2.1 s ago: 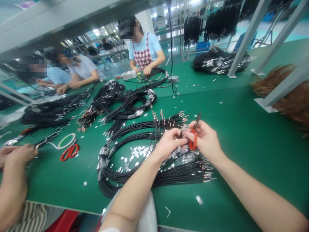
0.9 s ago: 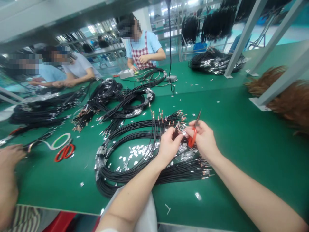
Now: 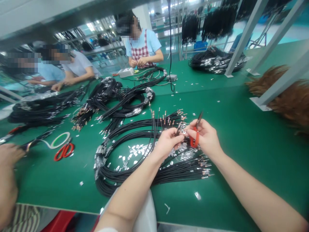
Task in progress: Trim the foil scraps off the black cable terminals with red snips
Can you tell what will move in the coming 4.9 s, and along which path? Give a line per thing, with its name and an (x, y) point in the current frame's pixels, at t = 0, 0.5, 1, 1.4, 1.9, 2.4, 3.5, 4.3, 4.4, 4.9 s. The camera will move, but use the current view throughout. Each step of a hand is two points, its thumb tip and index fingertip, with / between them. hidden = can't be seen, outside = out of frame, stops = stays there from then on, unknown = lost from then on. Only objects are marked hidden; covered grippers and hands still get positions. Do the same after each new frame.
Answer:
red-handled snips: (196, 131) (192, 134) (190, 139) (188, 140) (197, 131) (196, 134) (190, 139) (189, 143) stops
small bunch of black cables: (178, 132) (178, 132) (169, 129) (171, 129) (176, 131) (178, 132) (172, 128) (172, 130) (171, 131) (174, 131)
left hand: (186, 136)/(181, 137) (186, 136)/(179, 138) (177, 127)/(176, 132) (179, 129)/(176, 134) (183, 133)/(180, 134) (186, 136)/(183, 139) (178, 129)/(180, 131) (182, 132)/(179, 134) (182, 132)/(179, 134) (178, 134)/(178, 136)
right hand: (186, 131)/(191, 126) (183, 132)/(188, 128) (180, 139)/(183, 133) (179, 140)/(180, 134) (185, 129)/(188, 125) (184, 132)/(188, 128) (176, 138)/(182, 131) (176, 141)/(185, 133) stops

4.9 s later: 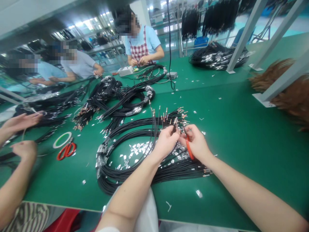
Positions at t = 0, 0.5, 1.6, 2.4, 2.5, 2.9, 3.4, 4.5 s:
red-handled snips: (188, 142) (191, 142) (195, 132) (195, 130) (195, 131) (193, 133) (195, 131) (195, 130)
small bunch of black cables: (174, 130) (169, 125) (181, 131) (177, 129) stops
left hand: (179, 132)/(179, 135) (175, 127)/(173, 130) (188, 134)/(184, 137) (185, 131)/(181, 136) (185, 131)/(179, 135) (187, 131)/(181, 136) (185, 132)/(182, 138) (184, 131)/(180, 134)
right hand: (176, 139)/(184, 132) (181, 140)/(186, 149) (186, 128)/(190, 122) (186, 128)/(192, 124) (185, 129)/(191, 125) (184, 130)/(191, 127) (185, 130)/(193, 127) (185, 127)/(193, 124)

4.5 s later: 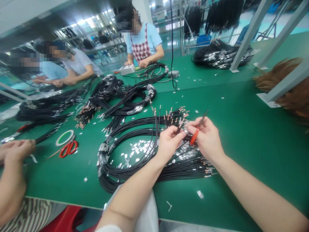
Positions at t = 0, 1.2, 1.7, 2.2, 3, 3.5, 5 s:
red-handled snips: (197, 130) (191, 139) (200, 132) (201, 134) (199, 135) (198, 135) (192, 139)
left hand: (186, 131)/(182, 134) (182, 127)/(179, 133) (184, 130)/(182, 135) (188, 135)/(185, 141) (188, 133)/(181, 134) (188, 134)/(184, 136) (183, 131)/(181, 133)
right hand: (187, 126)/(195, 124) (180, 140)/(184, 134) (186, 130)/(190, 127) (186, 131)/(192, 129) (188, 130)/(193, 127) (186, 131)/(193, 130) (179, 137)/(189, 136)

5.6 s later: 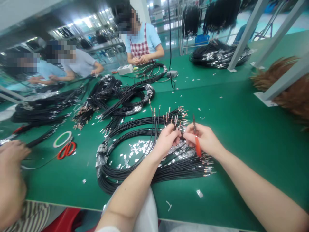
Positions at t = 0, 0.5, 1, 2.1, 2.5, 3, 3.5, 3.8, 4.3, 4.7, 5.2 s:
red-handled snips: (196, 137) (195, 145) (195, 145) (201, 129) (204, 127) (202, 128) (199, 131) (200, 131) (198, 130) (191, 140) (191, 142)
small bunch of black cables: (175, 128) (173, 126) (171, 125) (183, 132) (181, 131) (183, 134) (180, 131) (181, 131) (179, 130) (171, 124) (174, 127)
left hand: (181, 131)/(178, 132) (179, 130)/(175, 128) (176, 125)/(175, 129) (189, 135)/(187, 137) (187, 133)/(182, 135) (190, 136)/(188, 140) (187, 133)/(183, 134) (188, 133)/(186, 137) (187, 132)/(182, 134) (177, 124)/(175, 128) (182, 129)/(177, 134)
right hand: (182, 135)/(187, 136) (182, 140)/(182, 149) (183, 137)/(179, 151) (188, 127)/(195, 125) (189, 125)/(197, 123) (188, 130)/(197, 129) (186, 127)/(192, 126) (187, 128)/(195, 128) (186, 127)/(195, 127) (180, 141)/(189, 139) (179, 143)/(190, 141)

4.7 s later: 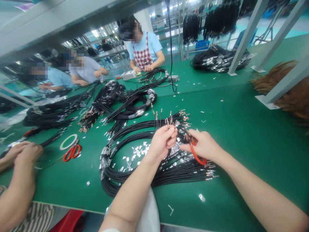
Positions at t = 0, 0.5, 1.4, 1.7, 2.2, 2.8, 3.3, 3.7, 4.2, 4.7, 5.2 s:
red-handled snips: (192, 143) (192, 145) (199, 143) (203, 136) (204, 135) (199, 138) (193, 145) (195, 147) (193, 141) (189, 149) (188, 151)
small bunch of black cables: (171, 128) (175, 130) (172, 128) (179, 133) (176, 132) (176, 132) (178, 134) (177, 135) (177, 133) (168, 128) (168, 127)
left hand: (177, 128)/(175, 131) (182, 132)/(178, 137) (179, 131)/(177, 135) (186, 136)/(183, 139) (186, 134)/(181, 137) (185, 134)/(182, 137) (180, 130)/(180, 132) (183, 136)/(180, 136) (185, 136)/(184, 138) (172, 128)/(172, 131) (173, 129)/(173, 133)
right hand: (181, 144)/(190, 142) (180, 146)/(191, 144) (185, 138)/(191, 138) (188, 133)/(193, 131) (189, 130)/(196, 130) (184, 135)/(191, 135) (179, 144)/(186, 142) (179, 148)/(189, 144) (184, 135)/(190, 137) (176, 147)/(184, 152) (179, 141)/(181, 152)

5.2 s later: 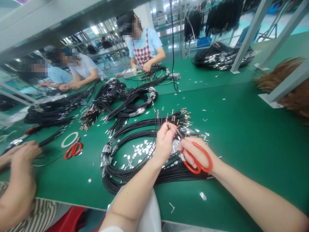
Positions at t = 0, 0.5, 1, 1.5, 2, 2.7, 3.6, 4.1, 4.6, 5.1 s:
red-handled snips: (191, 150) (197, 133) (204, 129) (202, 130) (201, 131) (200, 131) (194, 141) (201, 138) (204, 134) (200, 135)
small bunch of black cables: (169, 126) (180, 130) (177, 129) (186, 134) (183, 132) (179, 131) (173, 129) (171, 128) (183, 133) (177, 132)
left hand: (175, 127)/(175, 132) (186, 132)/(184, 136) (189, 134)/(185, 132) (193, 137)/(189, 141) (189, 133)/(186, 139) (188, 133)/(182, 135) (183, 130)/(179, 133) (181, 128)/(178, 131) (191, 137)/(189, 140) (189, 135)/(182, 136)
right hand: (181, 139)/(183, 151) (185, 132)/(191, 129) (196, 126)/(198, 122) (190, 130)/(196, 127) (187, 130)/(195, 127) (188, 129)/(195, 128) (183, 141)/(186, 134) (186, 134)/(189, 130) (190, 132)/(194, 129) (188, 132)/(193, 129)

